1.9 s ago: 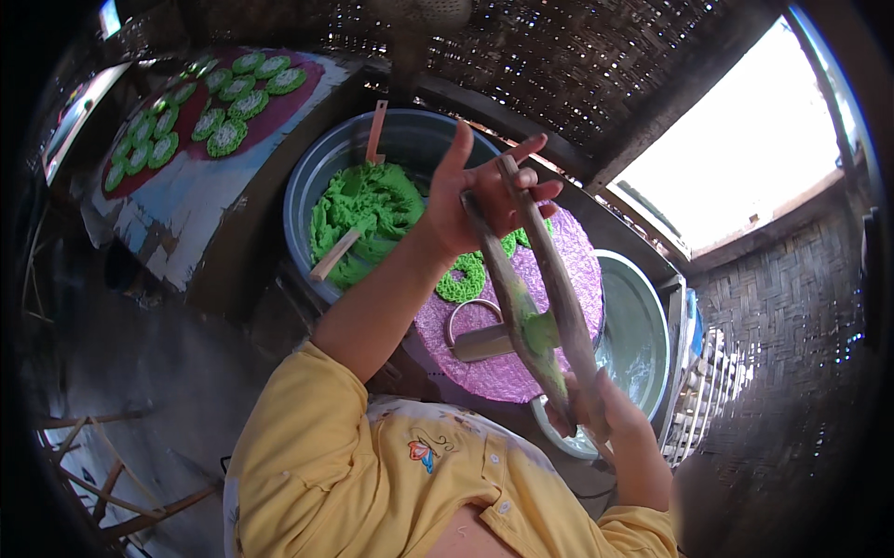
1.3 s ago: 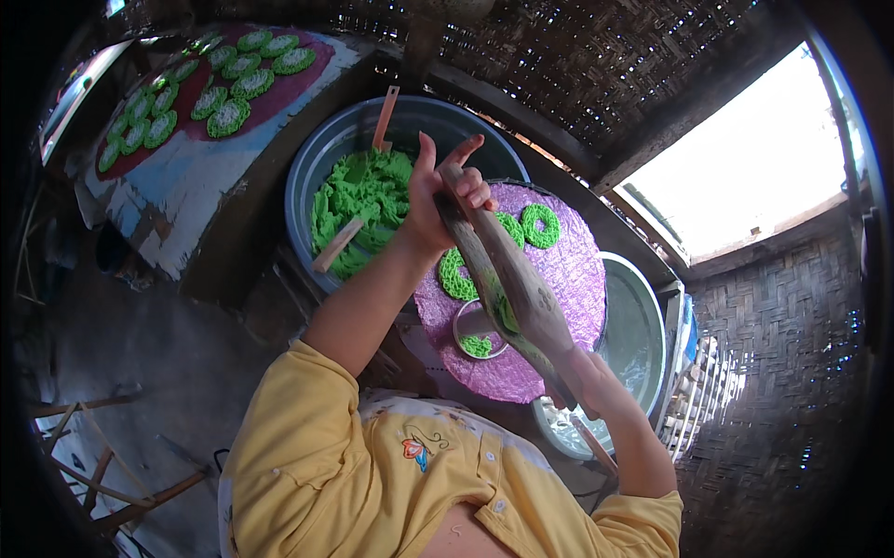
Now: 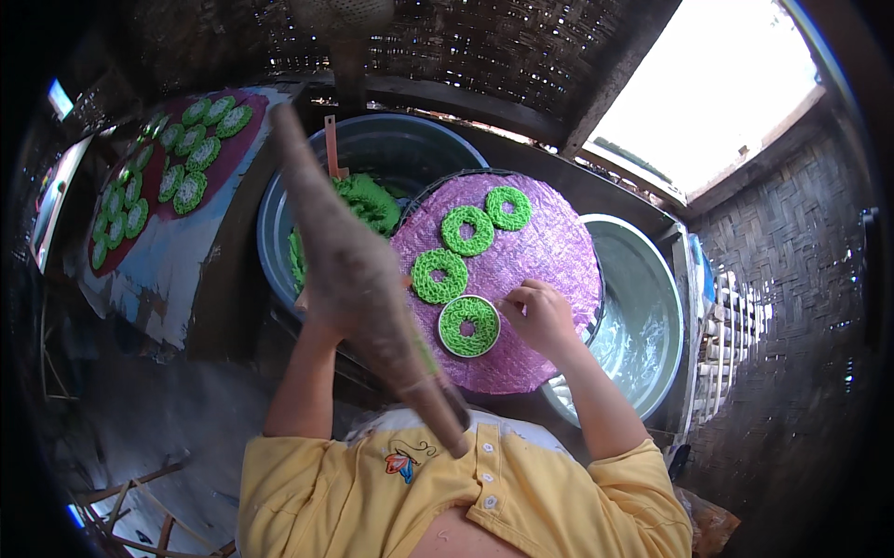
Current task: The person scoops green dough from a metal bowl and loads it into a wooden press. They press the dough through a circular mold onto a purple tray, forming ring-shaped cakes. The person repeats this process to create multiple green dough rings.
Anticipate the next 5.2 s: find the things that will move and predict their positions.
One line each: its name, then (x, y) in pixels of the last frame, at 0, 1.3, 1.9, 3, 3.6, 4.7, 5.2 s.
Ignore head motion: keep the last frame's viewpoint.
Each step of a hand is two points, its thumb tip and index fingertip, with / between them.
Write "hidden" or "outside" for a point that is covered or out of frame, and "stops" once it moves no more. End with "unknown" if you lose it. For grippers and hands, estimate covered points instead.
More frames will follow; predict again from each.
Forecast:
wooden press handle with metal barrel: (405, 346) (357, 375) (450, 413) (112, 270) (91, 269) (119, 273) (186, 304)
wooden press handle with plunger: (356, 279) (294, 324) (389, 358) (190, 218) (168, 238) (185, 262) (147, 235)
circular ring mold: (469, 326) (493, 281) hidden (498, 279) stops
flat wooden spatula: (320, 275) (320, 275) hidden hidden hidden (285, 196) (264, 328)
left hand: (388, 286)/(372, 247) (331, 316)/(326, 284) (454, 354)/(458, 323) (108, 260)/(120, 234) (90, 287)/(106, 253) (139, 251)/(144, 235) (198, 312)/(184, 236)
right hand: (502, 304)/(506, 304) (526, 272)/(530, 271) (434, 423)/(436, 336) (358, 271)/(368, 260) (342, 256)/(354, 264) (342, 240)/(336, 257) (350, 359)/(342, 291)

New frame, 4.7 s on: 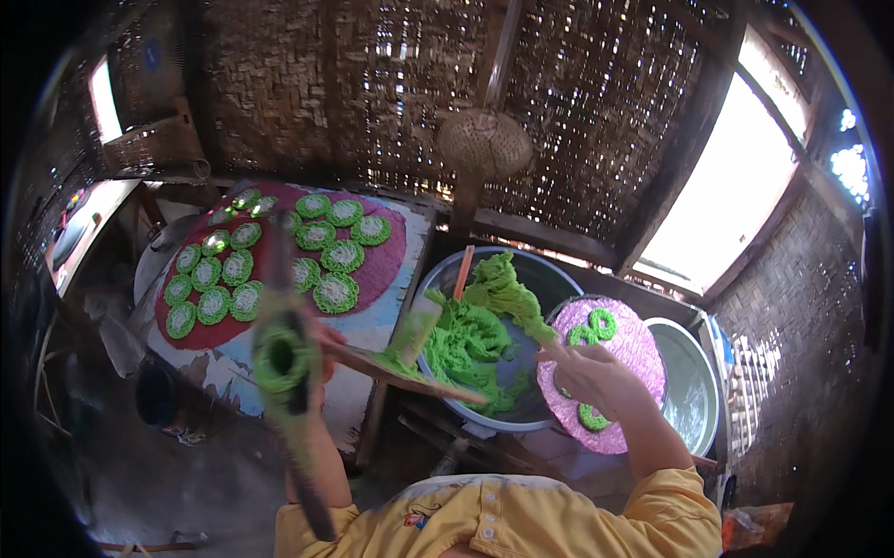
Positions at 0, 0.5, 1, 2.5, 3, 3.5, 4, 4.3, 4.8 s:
wooden press handle with metal barrel: (284, 363) (479, 401) (525, 410) (465, 401) (461, 405) (516, 405) (459, 379) (481, 384) (449, 349)
wooden press handle with plunger: (398, 365) (445, 336) (500, 462) (493, 452) (489, 456) (492, 469) (494, 442) (523, 433) (507, 442)
flat wooden spatula: (528, 318) (575, 388) (658, 419) (622, 333) (612, 368) (598, 385) (653, 345) (555, 370) (555, 418)
left hand: (330, 345)/(324, 328) (499, 406)/(493, 343) (534, 410)/(529, 375) (482, 399)/(487, 366) (486, 409)/(480, 353) (519, 411)/(508, 377) (495, 386)/(478, 339) (521, 377)/(501, 329) (493, 363)/(474, 320)
right hand: (568, 350)/(542, 364) (621, 411)/(593, 379) (625, 432)/(630, 422) (650, 338)/(668, 327) (638, 378)/(640, 357) (606, 403)/(597, 383) (671, 357)/(683, 340) (583, 388)/(583, 373) (588, 402)/(595, 393)

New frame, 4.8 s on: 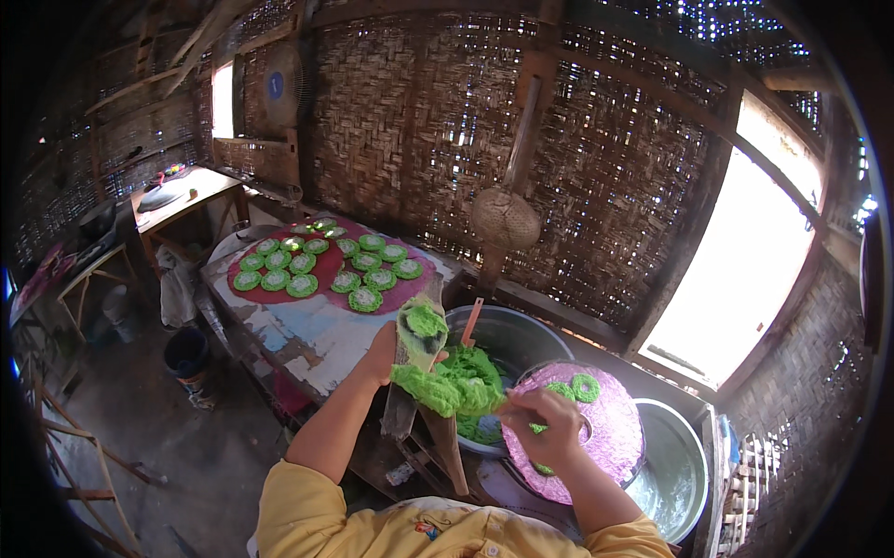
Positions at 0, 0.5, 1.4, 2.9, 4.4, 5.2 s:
wooden press handle with metal barrel: (419, 338) (369, 327) (463, 397) (608, 417) (590, 376) (487, 399)
wooden press handle with plunger: (444, 432) (414, 406) (573, 398) (646, 400) (612, 370) (458, 373)
circular ring mold: (580, 430) (580, 430) (580, 430) (580, 430) (580, 430) (561, 441)
flat wooden spatula: (472, 398) (482, 370) hidden (433, 394) stops
left hand: (447, 356)/(446, 327) (393, 337)/(390, 312) (473, 428)/(488, 395) (596, 316)/(613, 314) (592, 396)/(596, 368) (507, 381)/(520, 391)
right hand: (509, 401)/(514, 390) (501, 405)/(505, 393) (544, 438)/(590, 352) (682, 432)/(628, 455) (629, 415)/(614, 402) (589, 437)/(590, 440)

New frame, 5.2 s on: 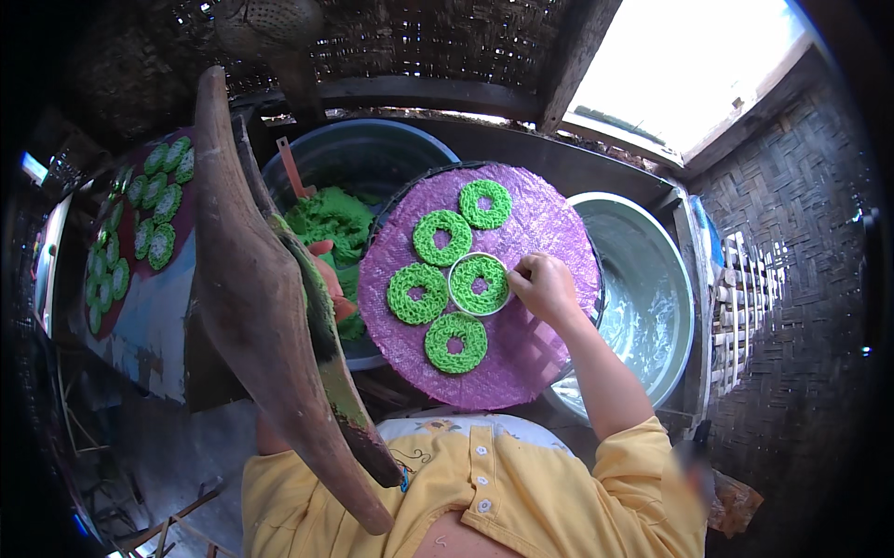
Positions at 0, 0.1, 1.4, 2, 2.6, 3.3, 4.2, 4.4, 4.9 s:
wooden press handle with metal barrel: (319, 314) (320, 312) (553, 373) (521, 332) (520, 338) (431, 378) (325, 342) (319, 338) (317, 339)
wooden press handle with plunger: (258, 307) (258, 310) (607, 354) (558, 325) (553, 348) (382, 289) (275, 313) stops
circular ring mold: (479, 285) (487, 276) (514, 359) (514, 359) (514, 359) (514, 359) (511, 357) (513, 360) (547, 304)
left hand: (332, 274)/(371, 266) (332, 274)/(372, 271) (454, 120)/(570, 133) (430, 159)/(491, 153) (433, 192)/(485, 207) (422, 300)/(418, 268) (312, 307)/(302, 283) (313, 310)/(304, 288) (322, 312)/(314, 290)
right hand: (515, 274)/(520, 275) (523, 275)/(527, 278) (653, 403)/(584, 398) (603, 375)/(585, 393) (604, 402)/(592, 415) (551, 343)/(558, 341) (545, 349)/(553, 352) (548, 350)/(554, 354) (578, 305)/(584, 310)

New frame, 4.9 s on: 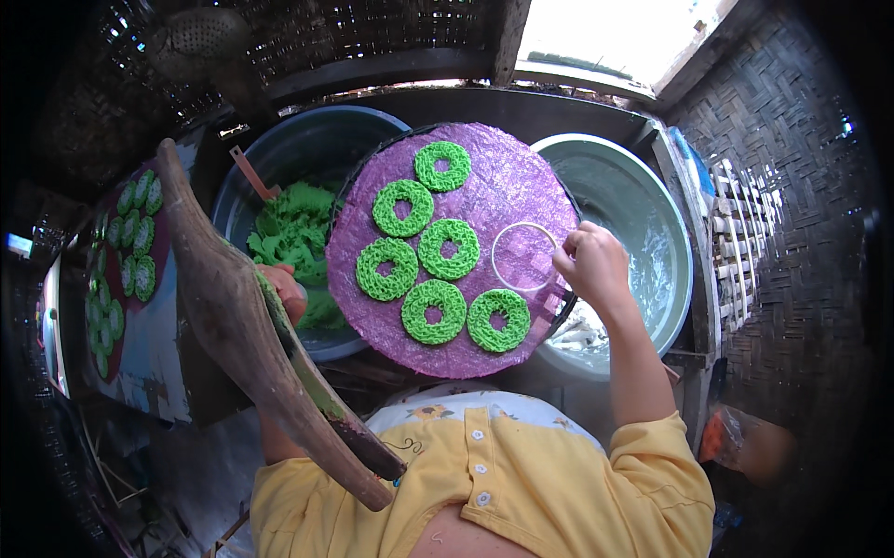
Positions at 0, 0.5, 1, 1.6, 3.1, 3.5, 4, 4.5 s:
wooden press handle with metal barrel: (285, 332) (304, 348) (508, 312) (172, 399) (95, 392) (92, 381) (94, 396) (163, 346)
wooden press handle with plunger: (235, 315) (245, 323) (502, 238) (421, 215) (160, 354) (152, 343) (134, 340) (212, 396)
flat wooden spatula: hidden hidden hidden hidden hidden (327, 336) (257, 306) (148, 341)
left hand: (284, 304)/(275, 285) (307, 327)/(288, 288) (478, 285)/(475, 259) (167, 399)/(163, 350) (99, 420)/(89, 372) (98, 398)/(89, 361) (97, 400)/(91, 373) (180, 367)/(152, 308)
right hand: (560, 253)/(568, 258) (550, 246)/(560, 248) (485, 304)/(494, 188) (587, 222)/(744, 114) (312, 331)/(318, 337) (302, 306)/(309, 317) (280, 295)/(280, 297) (266, 343)/(271, 308)

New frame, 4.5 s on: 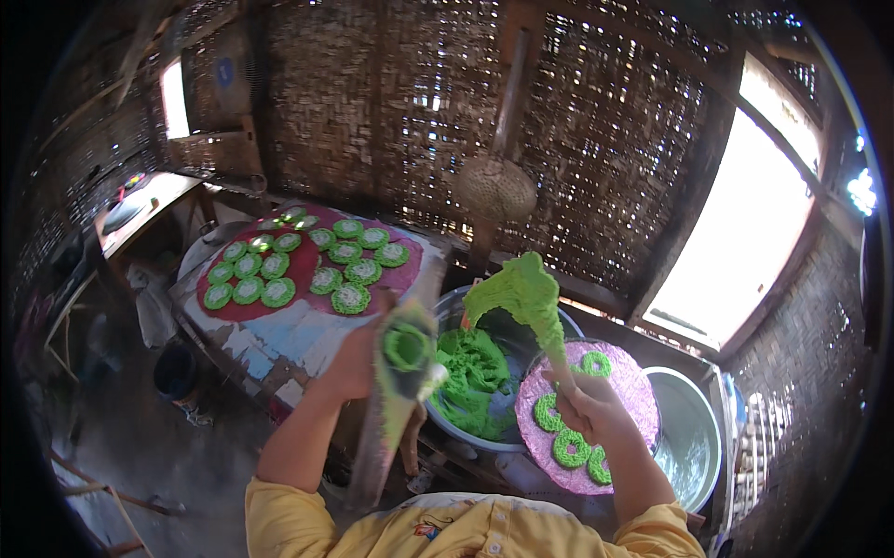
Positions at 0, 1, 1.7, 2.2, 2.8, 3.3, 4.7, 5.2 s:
wooden press handle with metal barrel: (404, 356) (403, 385) (451, 403) (393, 385) (448, 393) (378, 366) (367, 342) (322, 393)
wooden press handle with plunger: (416, 416) (422, 455) (451, 462) (425, 444) (423, 447) (418, 432) (438, 435) (471, 464)
flat wooden spatula: (550, 342) (554, 387) (532, 414) (535, 368) (525, 383) (551, 335) (460, 418) hidden
left hand: (417, 378)/(411, 327) (431, 396)/(425, 357) (454, 416)/(450, 390) (416, 360)/(433, 345) (445, 403)/(440, 369) (410, 375)/(411, 340) (394, 361)/(385, 336) (365, 434)/(373, 380)
right hand: (576, 385)/(545, 381) (608, 393)/(619, 364) (523, 427)/(508, 402) (578, 382)/(584, 361) (550, 393)/(545, 376) (588, 367)/(588, 343) (504, 438)/(504, 425) (549, 418)/(433, 454)

